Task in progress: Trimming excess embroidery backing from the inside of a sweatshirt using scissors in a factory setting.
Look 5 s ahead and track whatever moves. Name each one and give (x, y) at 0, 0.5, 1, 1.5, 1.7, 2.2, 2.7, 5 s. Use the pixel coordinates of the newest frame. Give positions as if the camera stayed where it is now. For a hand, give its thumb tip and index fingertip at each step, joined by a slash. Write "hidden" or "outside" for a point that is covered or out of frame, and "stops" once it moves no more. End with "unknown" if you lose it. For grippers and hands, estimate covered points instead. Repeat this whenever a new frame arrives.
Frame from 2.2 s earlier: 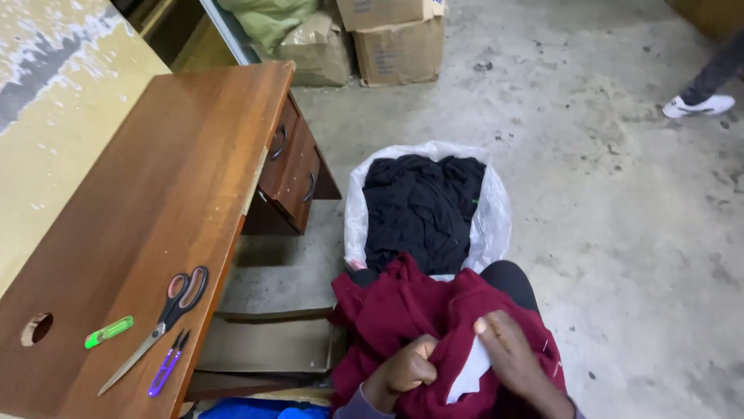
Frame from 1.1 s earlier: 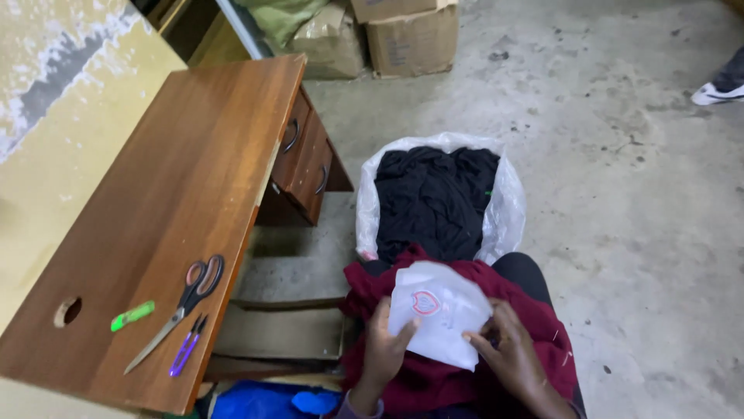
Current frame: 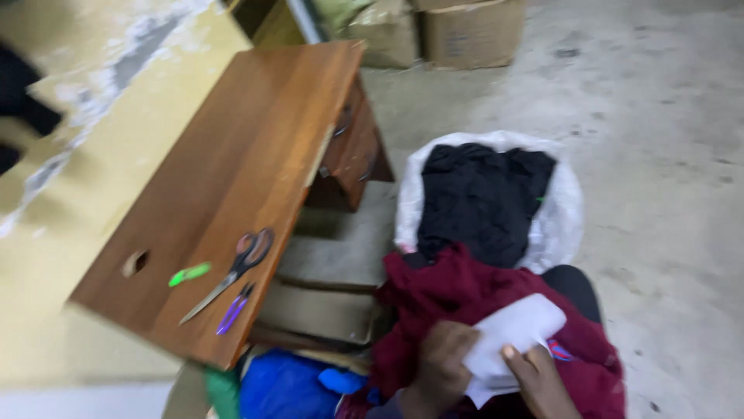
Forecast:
large black-handled scissors: (232, 275) (232, 275) (260, 245) (496, 353) (502, 355) (509, 333) (506, 323) (440, 383)
maroon sweatshirt: (471, 314) (479, 319) (473, 310) (490, 306) (490, 307) (483, 301) (481, 303) (473, 324)
white embroidery backing piece: (509, 341) (511, 351) (497, 350) (507, 345) (502, 342) (498, 357) (507, 354) (512, 360)
left hand: (460, 355)/(479, 334) (304, 272)/(298, 269) (291, 253)/(302, 226) (438, 317)/(441, 299) (451, 318)/(439, 295) (467, 356)/(443, 306) (444, 339)/(459, 383) outside
right hand: (504, 347)/(497, 351) (498, 350)/(503, 347) (488, 341)/(488, 334) (492, 348)/(488, 354) (479, 365)/(489, 353) (501, 343)/(488, 334) (499, 340)/(497, 341) (494, 370)/(491, 355)

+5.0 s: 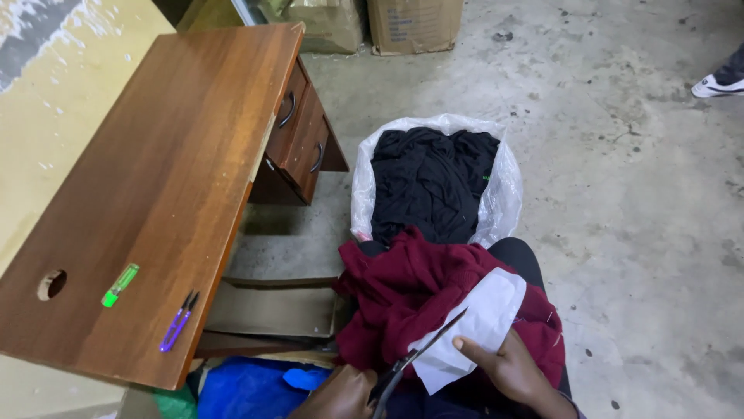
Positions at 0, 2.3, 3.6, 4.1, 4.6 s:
large black-handled scissors: (409, 357) (423, 342) (413, 344) hidden hidden
maroon sweatshirt: (436, 297) (432, 276) (438, 276) (461, 265) (436, 266)
white embroidery backing piece: (474, 326) (479, 294) (484, 329) (511, 309) (475, 314)
left hand: (375, 406)/(369, 401) (398, 388)/(406, 366) (367, 344)/(376, 327) unknown
right hand: (458, 338)/(455, 324) (468, 306)/(458, 300) (521, 306)/(469, 302) (503, 325)/(510, 279) (469, 330)/(463, 300)

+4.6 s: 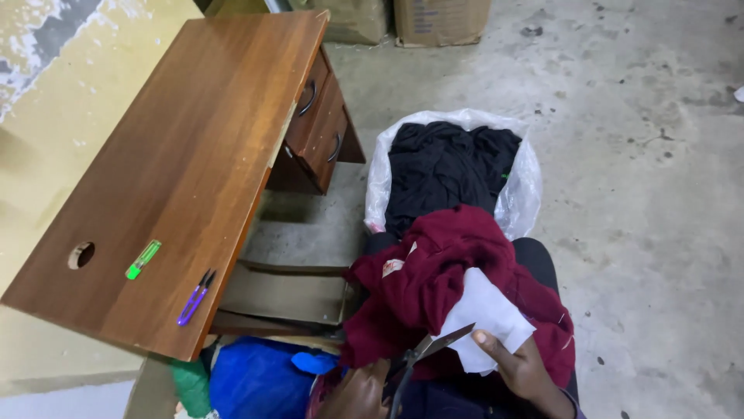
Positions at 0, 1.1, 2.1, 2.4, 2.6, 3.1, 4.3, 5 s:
large black-handled scissors: hidden (424, 346) (377, 295) (398, 281) (365, 208) (457, 176) (301, 259) (376, 257)
maroon sweatshirt: (448, 268) (444, 277) (438, 274) (440, 264) (438, 232) (489, 163) stops
maroon sweatshirt: (537, 332) (537, 332) (537, 332) (537, 332) (537, 332) (537, 332) (447, 311) (487, 282)
white embroidery backing piece: (485, 318) (469, 350) (428, 333) (457, 320) (484, 319) (543, 346) (318, 295) (329, 298)
right hand: (478, 334)/(473, 303) (453, 366)/(461, 316) (434, 358)/(429, 330) (438, 308)/(439, 299) (492, 314)/(478, 311) (554, 303)/(539, 330) (519, 311)/(534, 302) (533, 332)/(526, 329)

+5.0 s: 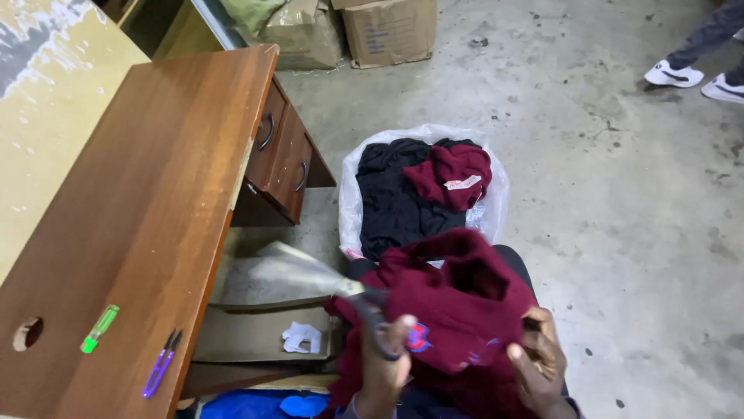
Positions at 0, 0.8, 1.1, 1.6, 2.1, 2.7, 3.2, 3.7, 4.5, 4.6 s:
large black-handled scissors: (349, 289) (380, 292) (400, 298) (379, 291) (344, 289) (343, 283) (382, 280) (374, 265) (466, 366) (467, 376)
maroon sweatshirt: (453, 308) (413, 298) (414, 301) (439, 304) (430, 307) (452, 268) (452, 277) (456, 272) (431, 289) (433, 284)
white embroidery backing piece: hidden hidden hidden (459, 350) (439, 306) (440, 313) (456, 323) (449, 305) (508, 273) (513, 269)
left hand: (411, 319)/(387, 312) (423, 337)/(411, 315) (434, 353)/(421, 332) (410, 353)/(409, 323) (395, 312)/(390, 313) (394, 315)/(390, 299) (423, 327)/(417, 314) (407, 303)/(408, 297) (451, 405)/(445, 398) (445, 405)/(437, 397)
right hand: (510, 345)/(504, 343) (439, 347)/(435, 317) (441, 323)/(436, 314) (458, 329)/(447, 335) (459, 293)/(461, 314) (480, 289)/(477, 293) (537, 290)/(529, 288) (465, 345)/(462, 337) (537, 291)/(511, 279) (542, 289)/(516, 274)

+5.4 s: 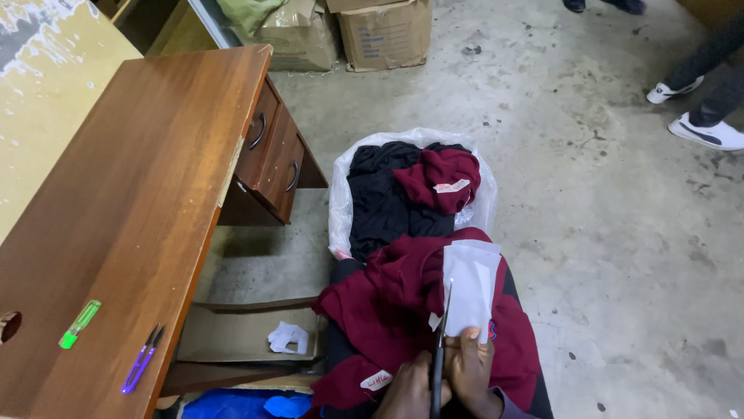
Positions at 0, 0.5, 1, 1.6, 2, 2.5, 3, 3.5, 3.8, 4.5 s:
large black-handled scissors: (441, 343) (429, 334) (408, 335) (388, 355) (412, 365) (421, 370) (421, 371) (418, 371) (417, 364) (392, 348)
white embroidery backing piece: (470, 291) (453, 296) (448, 292) (465, 322) (486, 321) (482, 335) (481, 344) (473, 341) (469, 347) (461, 359)
left hand: (442, 386)/(435, 375) (438, 385)/(449, 389) (412, 374)/(410, 372) (347, 384)/(352, 361) (386, 407)/(386, 389) (394, 418)/(388, 399) (395, 416)/(388, 401) outside/(393, 414) outside (355, 368)/(353, 355)
right hand: (474, 329)/(454, 322) (460, 335)/(455, 351) (460, 325)/(448, 324) (455, 309)/(480, 324) (474, 320)/(496, 333) (470, 340)/(476, 337) (463, 356)/(472, 355) (453, 387)/(466, 395) unknown

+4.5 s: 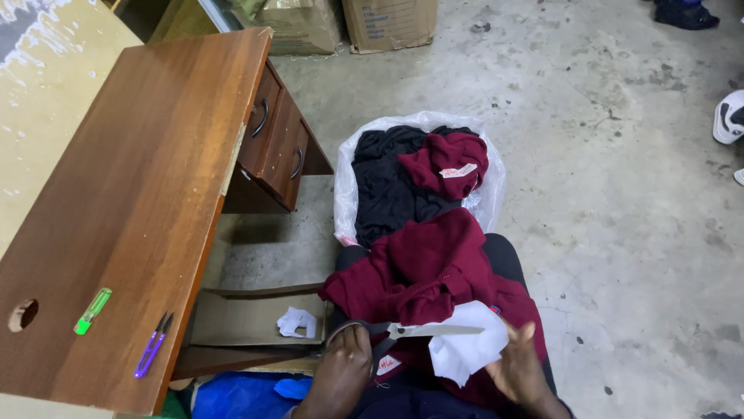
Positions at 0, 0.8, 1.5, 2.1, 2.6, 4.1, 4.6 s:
large black-handled scissors: (398, 331) (425, 354) (413, 345) (411, 351) (371, 342) (411, 338) (403, 349)
maroon sweatshirt: (424, 270) (423, 276) (427, 272) (424, 276) (457, 279) (396, 288) (391, 289)
white embroidery backing piece: (467, 341) (461, 373) (488, 365) (481, 381) (460, 355) (457, 356) (438, 341)
left hand: (361, 350)/(359, 337) (394, 382)/(391, 375) (377, 366)/(378, 357) (366, 353)/(370, 339) (381, 383)/(380, 372) (408, 385)/(402, 378) unknown
right hand: (510, 323)/(474, 313) (465, 356)/(479, 365) (484, 338)/(481, 328) (468, 340)/(471, 350) (463, 356)/(460, 357) (449, 327)/(448, 323) (436, 309)/(442, 315)

